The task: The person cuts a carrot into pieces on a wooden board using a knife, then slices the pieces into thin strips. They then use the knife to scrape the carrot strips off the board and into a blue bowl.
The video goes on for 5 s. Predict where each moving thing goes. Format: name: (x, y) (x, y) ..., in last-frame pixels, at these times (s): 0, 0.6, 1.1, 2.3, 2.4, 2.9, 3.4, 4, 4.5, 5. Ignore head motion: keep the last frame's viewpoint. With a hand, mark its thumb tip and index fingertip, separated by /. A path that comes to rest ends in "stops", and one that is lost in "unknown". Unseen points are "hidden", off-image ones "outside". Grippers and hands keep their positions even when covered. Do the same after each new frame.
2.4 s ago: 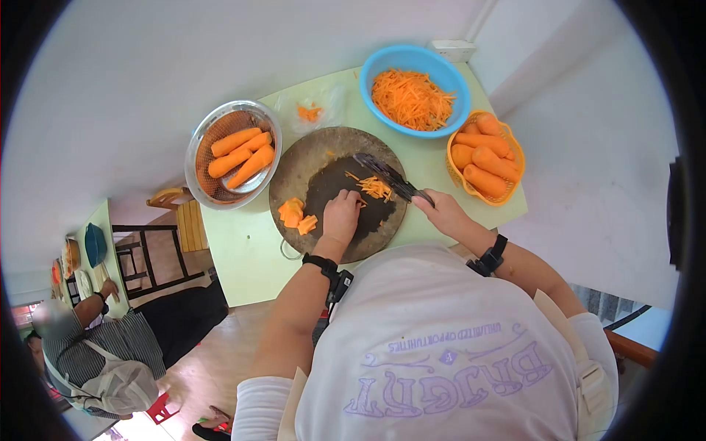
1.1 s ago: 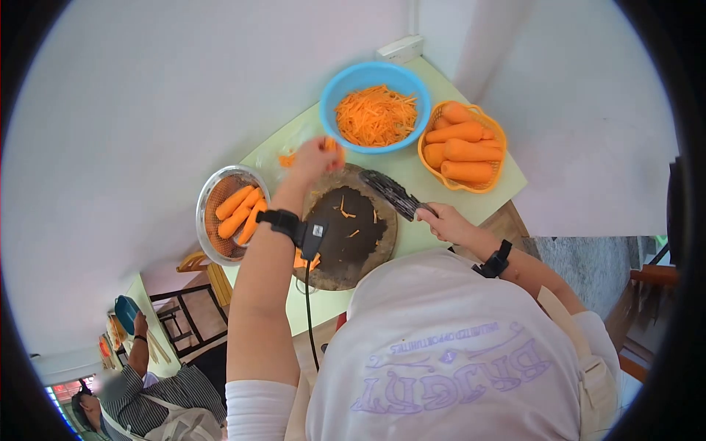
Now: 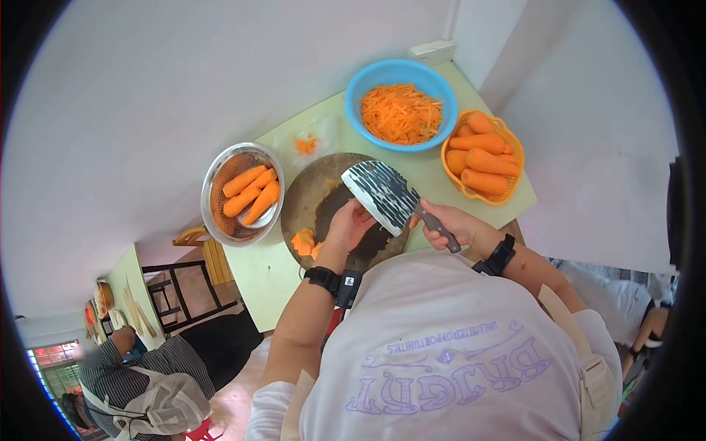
cleaver with patterned blade: (392, 203) (415, 190) (433, 193) (420, 206) (417, 208) (397, 227) (387, 210) (419, 93) (382, 191) (395, 194)
small bunch of carrot strips: hidden (385, 206) (385, 206) (382, 222) (380, 222) (379, 227) (369, 201) hidden hidden hidden
left hand: (359, 199)/(369, 193) (328, 182)/(335, 185) (355, 200)/(354, 199) (376, 226)/(369, 208) (375, 236)/(365, 217) (365, 227)/(363, 221) (331, 206)/(328, 201) (295, 247)/(283, 238) (323, 261)/(320, 251) (321, 252)/(319, 245)
right hand: (423, 198)/(413, 226) (444, 192)/(429, 217) (460, 199)/(443, 221) (443, 209)/(436, 230) (439, 212)/(433, 232) (420, 230)/(414, 251) (420, 207)/(409, 236) (435, 122)/(443, 121) (409, 213)/(417, 214) (419, 217)/(426, 223)

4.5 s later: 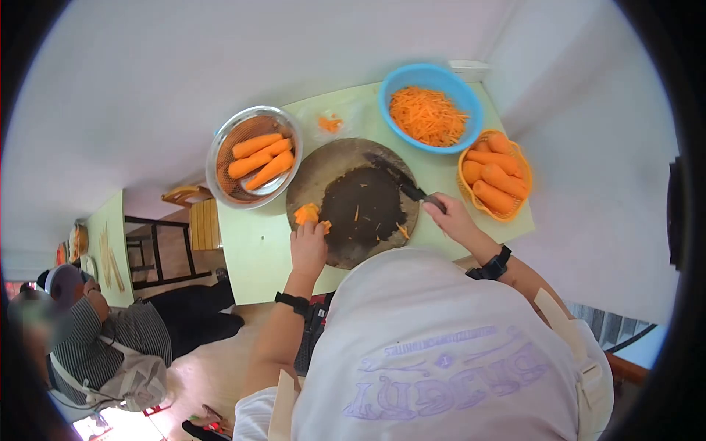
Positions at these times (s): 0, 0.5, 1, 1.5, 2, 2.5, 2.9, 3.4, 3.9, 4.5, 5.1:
cleaver with patterned blade: (402, 180) (413, 187) (403, 198) (398, 200) (394, 203) stops
small stack of carrot slices: (324, 226) (327, 223) (381, 214) (381, 211) stops
left hand: (324, 240)/(324, 229) (323, 231)/(323, 224) (377, 219)/(380, 209) (374, 216)/(375, 207) (378, 213)/(378, 205) stops
right hand: (424, 206)/(430, 210) (432, 212)/(437, 221) (424, 216)/(429, 226) (421, 219)/(429, 224) (415, 220)/(425, 221) (413, 215)/(420, 213) (409, 216)/(419, 216) stops

